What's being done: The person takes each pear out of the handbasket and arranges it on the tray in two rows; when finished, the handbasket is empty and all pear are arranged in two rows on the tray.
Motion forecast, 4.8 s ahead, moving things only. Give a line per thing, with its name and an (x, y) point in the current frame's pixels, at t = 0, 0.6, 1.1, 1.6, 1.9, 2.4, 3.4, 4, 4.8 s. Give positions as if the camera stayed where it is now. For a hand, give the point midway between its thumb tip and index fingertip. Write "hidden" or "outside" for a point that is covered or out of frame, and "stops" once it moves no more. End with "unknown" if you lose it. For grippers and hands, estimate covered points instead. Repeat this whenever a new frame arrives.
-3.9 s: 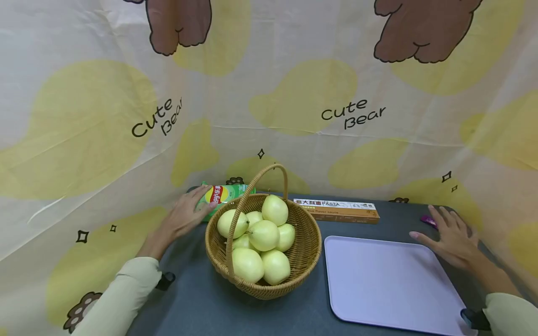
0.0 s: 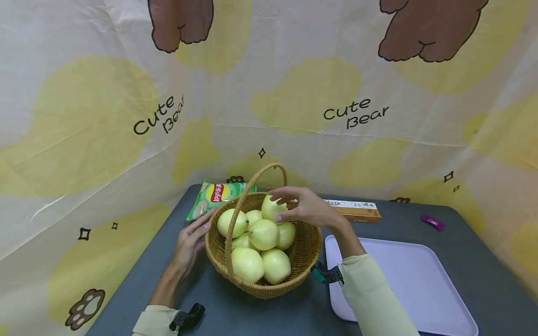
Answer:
pale yellow-green pear: (264, 234) (264, 234) (264, 234) (264, 234) (263, 236) (263, 236) (287, 229) (315, 226) (340, 231)
right hand: (268, 207) (260, 220) (257, 228) (257, 234) (258, 236) (257, 236) (282, 224) (314, 220) (340, 225)

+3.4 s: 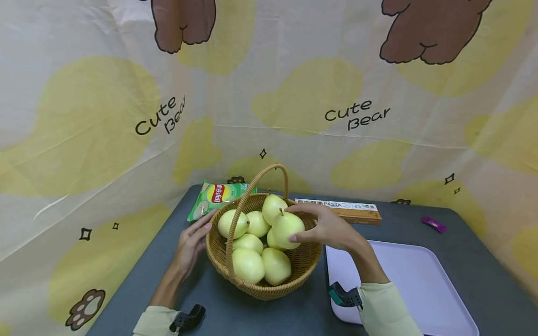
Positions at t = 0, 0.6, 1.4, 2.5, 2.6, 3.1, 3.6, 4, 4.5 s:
pale yellow-green pear: (288, 231) (316, 228) (341, 232) (342, 245) (342, 245) (338, 243) stops
right hand: (283, 225) (315, 221) (341, 226) (339, 238) (338, 238) (337, 238) (339, 241) (341, 239) (344, 229)

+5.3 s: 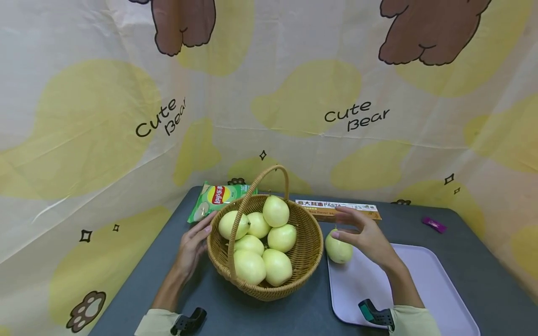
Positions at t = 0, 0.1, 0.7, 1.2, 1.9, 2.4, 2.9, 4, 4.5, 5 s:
right hand: (331, 220) (329, 219) (312, 211) (302, 202) (282, 194) (274, 197) (266, 199) (263, 208) stops

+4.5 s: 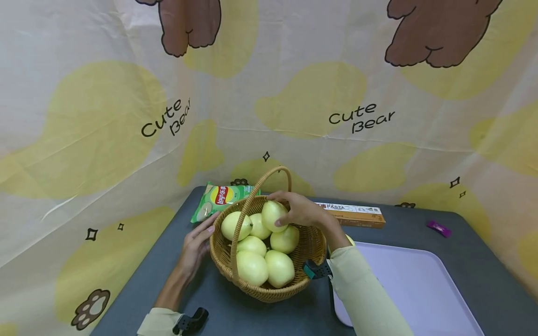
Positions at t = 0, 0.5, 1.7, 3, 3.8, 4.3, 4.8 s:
pale yellow-green pear: (275, 216) (277, 218) (314, 223) (364, 242) (373, 247) (373, 251) (370, 251)
right hand: (267, 211) (269, 212) (313, 215) (363, 232) (373, 237) (372, 243) (370, 244)

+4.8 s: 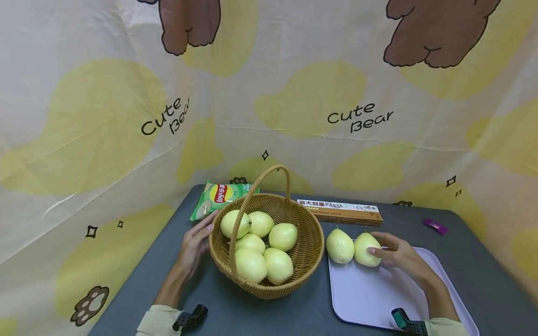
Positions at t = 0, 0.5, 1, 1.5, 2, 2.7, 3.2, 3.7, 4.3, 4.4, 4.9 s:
right hand: (367, 242) (367, 245) (369, 246) (378, 239) (381, 230) (365, 227) (341, 227) (317, 219) (289, 211) (285, 210) (272, 206)

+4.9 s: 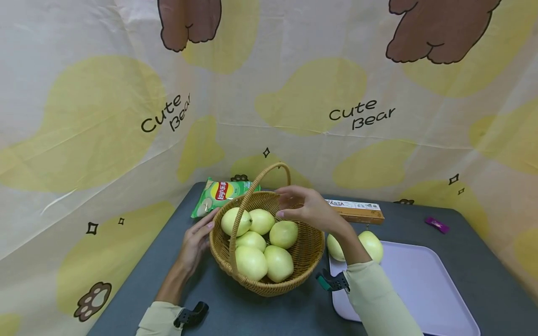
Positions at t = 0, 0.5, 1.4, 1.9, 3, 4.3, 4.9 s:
pale yellow-green pear: (236, 222) (236, 222) (236, 222) (236, 222) (235, 222) (263, 217) (287, 218)
right hand: (273, 204) (261, 201) (239, 211) (234, 211) (225, 222) (255, 217) (279, 214)

